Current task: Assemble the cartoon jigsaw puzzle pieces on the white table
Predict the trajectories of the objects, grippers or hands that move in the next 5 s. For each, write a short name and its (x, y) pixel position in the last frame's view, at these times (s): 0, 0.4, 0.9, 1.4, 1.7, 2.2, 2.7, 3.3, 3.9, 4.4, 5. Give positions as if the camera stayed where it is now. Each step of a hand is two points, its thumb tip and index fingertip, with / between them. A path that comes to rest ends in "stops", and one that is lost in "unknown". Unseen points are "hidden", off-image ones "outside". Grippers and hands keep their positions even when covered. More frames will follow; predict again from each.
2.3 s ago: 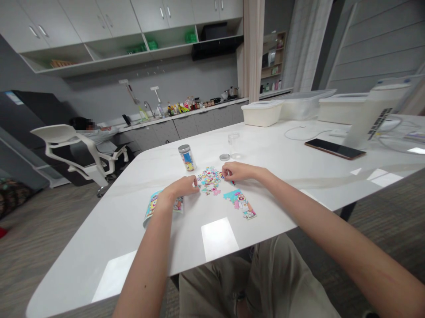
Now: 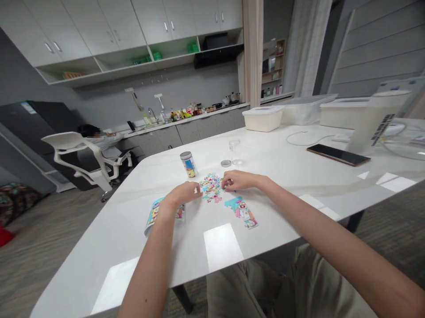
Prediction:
left hand: (200, 194)/(199, 194) (201, 192)/(199, 193) (198, 192)/(197, 194) (201, 193)/(198, 194) (200, 194)/(198, 194) (200, 194)/(198, 194) (201, 194)/(198, 194) (202, 194)/(199, 194) (202, 189)/(202, 190) (217, 189)/(217, 185) (217, 189)/(216, 186)
right hand: (228, 189)/(223, 189) (228, 188)/(223, 189) (228, 189)/(223, 190) (229, 190)/(225, 189) (229, 189)/(224, 189) (228, 189)/(225, 188) (220, 183)/(220, 184) (222, 186)/(221, 184) (223, 187)/(220, 183) stops

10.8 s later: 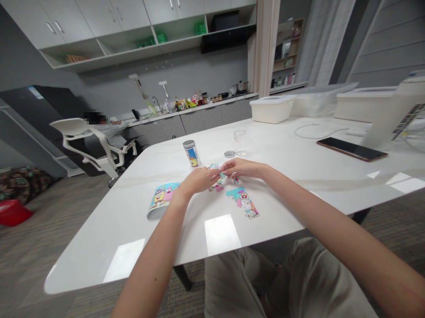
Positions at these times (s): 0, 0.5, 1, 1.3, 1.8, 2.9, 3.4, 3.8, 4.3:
left hand: (218, 177)/(217, 178) (218, 177)/(216, 178) (215, 178)/(215, 180) (217, 178)/(216, 179) (216, 177)/(216, 178) (217, 178)/(217, 179) (215, 179)/(216, 180) (207, 199)/(206, 202) (206, 203)/(206, 208)
right hand: (222, 176)/(222, 174) (223, 175)/(222, 174) (222, 176)/(222, 174) (222, 176)/(222, 175) (222, 177)/(222, 175) (225, 177)/(221, 175) (226, 162)/(226, 161) (232, 160)/(232, 160) (234, 168)/(232, 170)

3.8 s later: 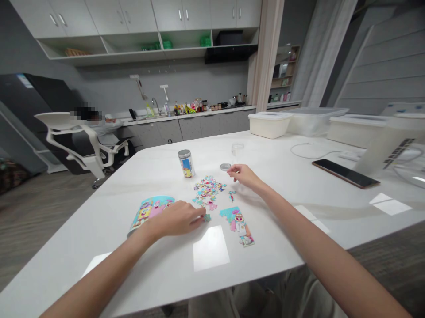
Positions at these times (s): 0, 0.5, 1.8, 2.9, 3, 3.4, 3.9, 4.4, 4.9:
teal puzzle piece: (207, 217) (205, 219) (199, 210) stops
pink puzzle piece with dark red spot: hidden hidden hidden hidden hidden hidden (215, 199) (219, 204) (223, 204)
left hand: (199, 218)/(198, 220) (197, 223)/(197, 227) (194, 213)/(194, 208) (196, 214)/(200, 207) (196, 214)/(200, 206) (196, 213)/(199, 207) (196, 213)/(199, 209) (196, 214)/(200, 210) (201, 219)/(211, 212)
right hand: (229, 175)/(228, 175) (231, 183)/(228, 185) (220, 192)/(213, 191) (228, 197)/(209, 203) (231, 196)/(210, 202) (231, 191)/(213, 192) (215, 202)/(211, 201) (219, 205)/(218, 203) (225, 203)/(223, 204)

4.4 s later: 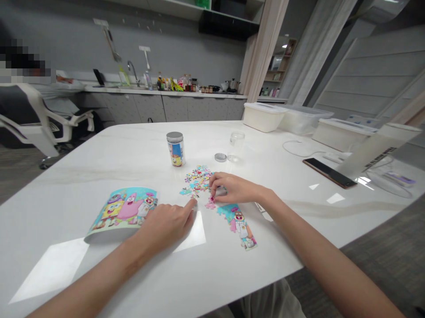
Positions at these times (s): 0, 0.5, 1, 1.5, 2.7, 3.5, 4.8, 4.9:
pink puzzle piece with dark red spot: (212, 199) (218, 199) (221, 233) (204, 236) stops
left hand: (188, 211)/(192, 206) (195, 218)/(204, 209) (195, 219)/(202, 209) (193, 226)/(212, 216) (183, 202)/(181, 202) (184, 203)/(185, 201) (172, 194)/(171, 195) (172, 195)/(173, 195)
right hand: (215, 201)/(215, 199) (223, 200)/(221, 200) (223, 231)/(220, 237) (220, 180)/(218, 183) (210, 189)/(204, 187) (211, 192)/(206, 191) (220, 184)/(211, 183) (219, 184)/(209, 185)

